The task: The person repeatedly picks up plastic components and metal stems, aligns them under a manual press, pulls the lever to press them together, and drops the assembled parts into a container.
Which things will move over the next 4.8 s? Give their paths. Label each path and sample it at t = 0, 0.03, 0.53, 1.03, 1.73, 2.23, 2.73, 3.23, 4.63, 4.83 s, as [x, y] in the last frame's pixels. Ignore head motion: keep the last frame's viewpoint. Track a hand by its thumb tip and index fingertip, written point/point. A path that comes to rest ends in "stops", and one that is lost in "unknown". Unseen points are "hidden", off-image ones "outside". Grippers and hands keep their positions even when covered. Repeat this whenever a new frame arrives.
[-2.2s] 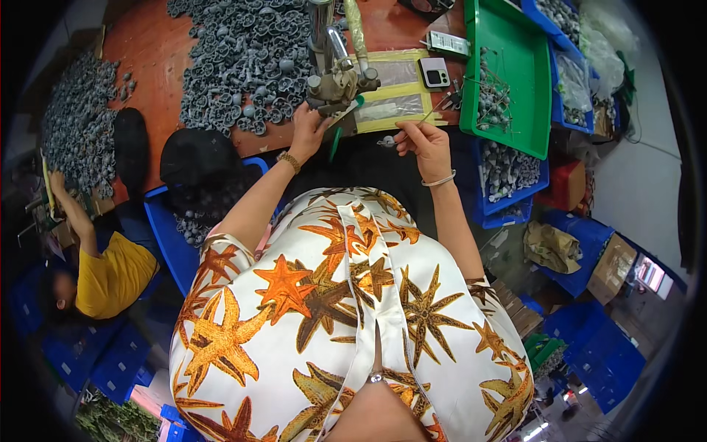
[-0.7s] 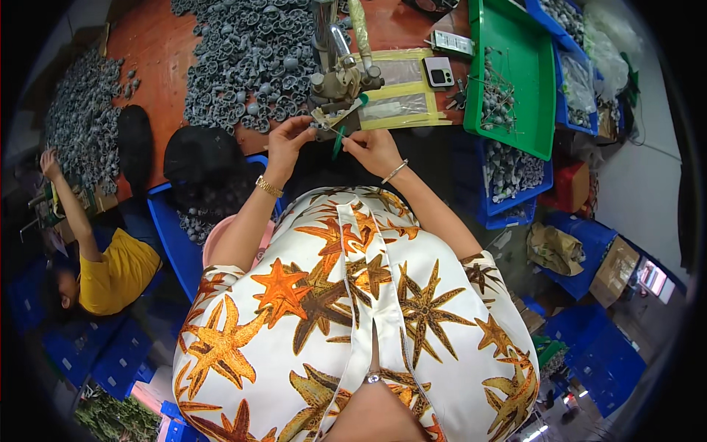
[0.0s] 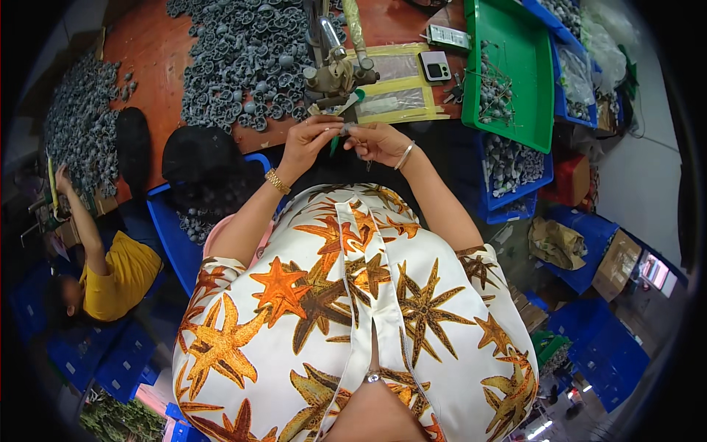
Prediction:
press lever with red knob: [353, 20] [353, 20] [353, 20] [353, 20] [394, 118] [359, 17] stops
metal stem with gray ball: [360, 146] [356, 145] [346, 132] [336, 124] [338, 124] [337, 133] hidden hidden hidden hidden
metal stem with gray ball: hidden hidden hidden hidden hidden hidden hidden [531, 127] [369, 143] [338, 135]
gray plastic cap: [346, 129] [346, 129] [331, 123] hidden hidden hidden hidden hidden hidden hidden
gray plastic cap: hidden hidden hidden hidden hidden hidden hidden hidden [265, 86] [310, 120]
left hand: [336, 134]/[340, 127] [336, 134]/[341, 128] [327, 127]/[321, 117] [327, 115]/[321, 108] [326, 115]/[321, 108] [331, 141]/[328, 151] [142, 131]/[141, 128] [270, 98]/[258, 89] [261, 96]/[263, 92] [297, 122]/[300, 116]
right hand: [350, 132]/[347, 142] [354, 129]/[349, 137] [338, 123]/[337, 120] [338, 117]/[343, 116] [410, 137]/[396, 143] [466, 82]/[461, 76] [513, 84]/[504, 82] [552, 119]/[545, 109] [383, 153]/[378, 151] [351, 143]/[359, 145]

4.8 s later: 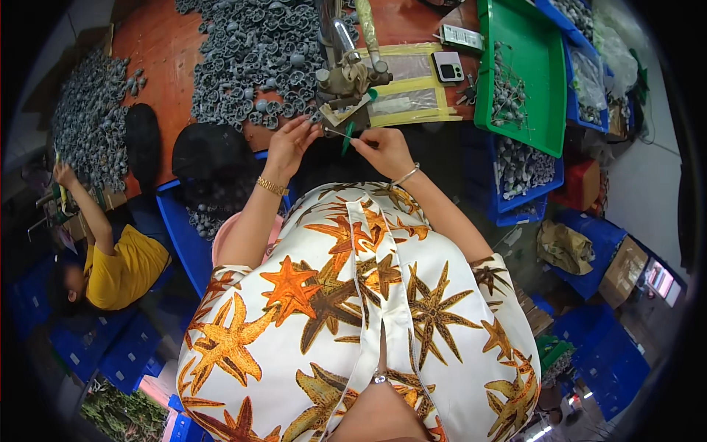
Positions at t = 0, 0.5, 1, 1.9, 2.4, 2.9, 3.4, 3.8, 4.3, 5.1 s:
press lever with red knob: [366, 20] [366, 20] [366, 20] [366, 20] [366, 20] [395, 130] [370, 17] stops
metal stem with gray ball: [345, 136] [346, 138] [366, 145] [351, 126] [355, 125] [350, 125] [345, 140] hidden hidden hidden
metal stem with gray ball: hidden hidden hidden hidden hidden hidden hidden hidden [538, 95] [439, 115]
gray plastic cap: [316, 119] [334, 130] [357, 126] [338, 112] hidden hidden hidden hidden hidden hidden
left hand: [303, 122]/[306, 116] [320, 127]/[328, 122] [314, 123]/[321, 119] [336, 116]/[332, 115] [342, 115]/[338, 112] [341, 116]/[334, 111] [313, 136]/[318, 141] [216, 106]/[211, 101] [282, 92]/[287, 77] [355, 115]/[344, 102]
right hand: [358, 144]/[365, 146] [351, 140]/[360, 143] [362, 119]/[362, 122] [346, 112]/[346, 118] [388, 48]/[375, 51] [392, 190]/[405, 195] [502, 102]/[502, 100] [500, 100]/[500, 102] [555, 92]/[550, 86] [457, 109]/[449, 105]

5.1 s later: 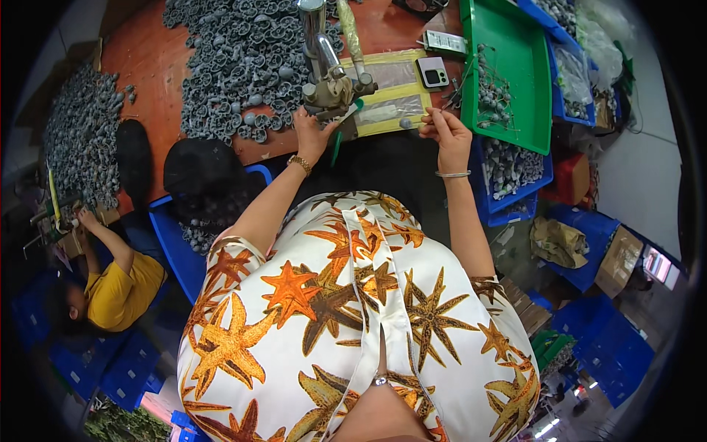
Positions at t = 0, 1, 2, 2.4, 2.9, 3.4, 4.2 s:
press lever with red knob: [349, 28] [349, 28] [349, 28] [349, 28] [349, 28] [349, 28] [383, 144]
metal stem with gray ball: [421, 122] [385, 152] [333, 150] [348, 158] [338, 138] stops
gray plastic cap: hidden hidden [316, 134] [330, 144] [331, 138] [327, 124] hidden
left hand: [338, 125]/[327, 112] [259, 94]/[254, 87] [318, 142]/[310, 133] [321, 143]/[326, 137] [323, 135]/[311, 119] [325, 128]/[317, 121] [329, 125]/[316, 121]
right hand: [439, 114]/[431, 110] [395, 163]/[393, 172] [332, 151]/[334, 166] [335, 145]/[337, 156] [337, 133]/[340, 132] [333, 126]/[338, 128] [376, 204]/[389, 205]

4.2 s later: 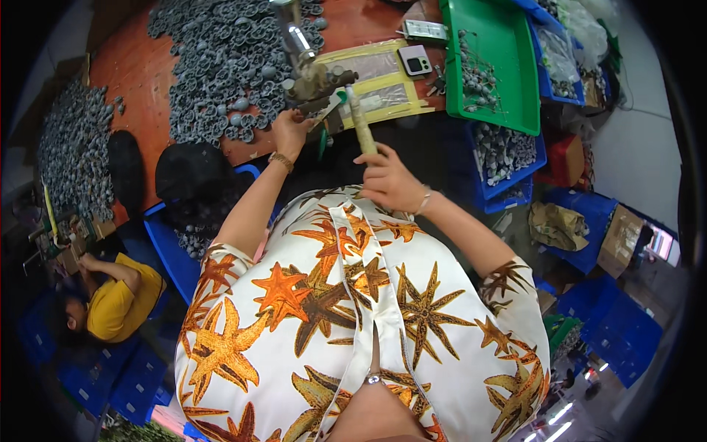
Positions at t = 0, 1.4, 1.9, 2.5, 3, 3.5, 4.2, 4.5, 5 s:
press lever with red knob: [363, 130] [313, 17] stops
metal stem with gray ball: hidden [527, 56] [412, 96] [396, 103] [364, 137] [327, 140] [343, 156] [331, 134] [325, 126]
gray plastic cap: hidden hidden hidden hidden hidden [311, 135] [329, 136] [320, 133] hidden
gray plastic cap: hidden [226, 105] [289, 118] hidden hidden hidden hidden hidden hidden
left hand: [313, 122]/[300, 118] [237, 105]/[229, 100] [295, 116]/[295, 112] [291, 118]/[282, 104] [241, 108]/[241, 101] [311, 141]/[309, 128] [306, 140]/[309, 132] [309, 133]/[307, 125] [318, 124]/[310, 118]
right hand: [363, 193]/[377, 192] [565, 71]/[561, 63] [457, 86]/[450, 79] [421, 100]/[416, 91] [370, 142]/[374, 141] [331, 143]/[339, 143] [336, 128]/[338, 134] [328, 128]/[331, 128] [327, 120]/[333, 121]

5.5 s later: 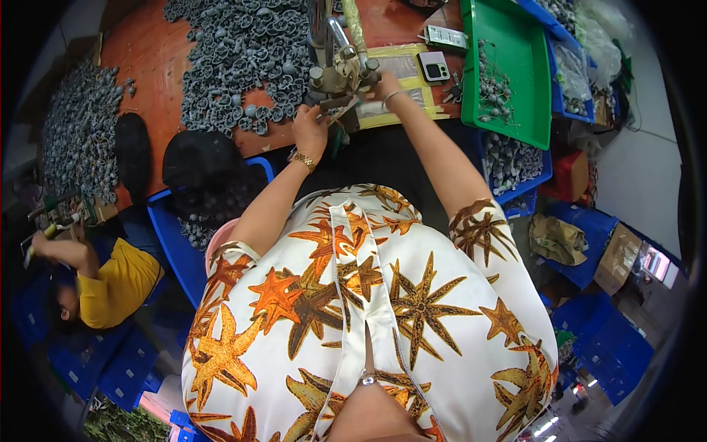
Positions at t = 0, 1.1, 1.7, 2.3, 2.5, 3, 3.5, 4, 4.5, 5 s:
metal stem with gray ball: [336, 126] [168, 102] hidden hidden hidden hidden hidden hidden hidden hidden
metal stem with gray ball: hidden hidden hidden [566, 73] [541, 98] [418, 141] [369, 157] [335, 132] [334, 137] [339, 130]
left hand: [326, 118]/[324, 111] [181, 131]/[184, 130] [223, 52]/[213, 39] [239, 70]/[235, 68] [276, 103]/[275, 93] [325, 119]/[319, 107] [254, 100]/[258, 94] [310, 128]/[309, 116] [313, 129]/[311, 117] [322, 133]/[323, 122]
right hand: [358, 87]/[361, 88] [494, 77]/[504, 70] [497, 100]/[501, 98] [569, 99]/[568, 93] [553, 112]/[551, 98] [434, 137]/[427, 137] [382, 163]/[378, 163] [341, 135]/[348, 140] [339, 139]/[346, 142] [339, 134]/[343, 145]

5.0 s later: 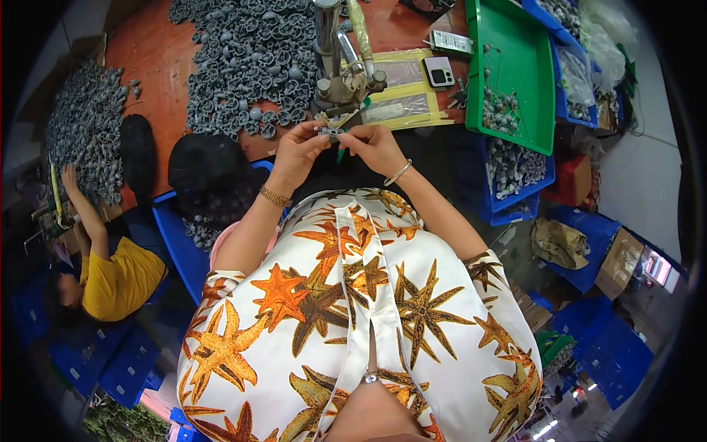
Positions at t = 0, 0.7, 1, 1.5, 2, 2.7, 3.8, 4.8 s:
press lever with red knob: [359, 24] [359, 24] [359, 24] [359, 24] [360, 24] [398, 121] [355, 22] [355, 22]
metal stem with gray ball: hidden hidden hidden hidden hidden hidden [541, 76] [450, 133]
left hand: [329, 138]/[329, 128] [320, 131]/[326, 127] [291, 120]/[285, 113] [332, 121]/[326, 119] [338, 121]/[331, 119] [324, 130]/[318, 133] [302, 127]/[300, 120] [289, 107]/[287, 95]
right hand: [344, 139]/[349, 150] [335, 131]/[332, 140] [349, 129]/[348, 130] [337, 119]/[340, 123] [378, 24]/[363, 32] [418, 147]/[412, 139] [552, 97]/[550, 96] [468, 132]/[462, 135]

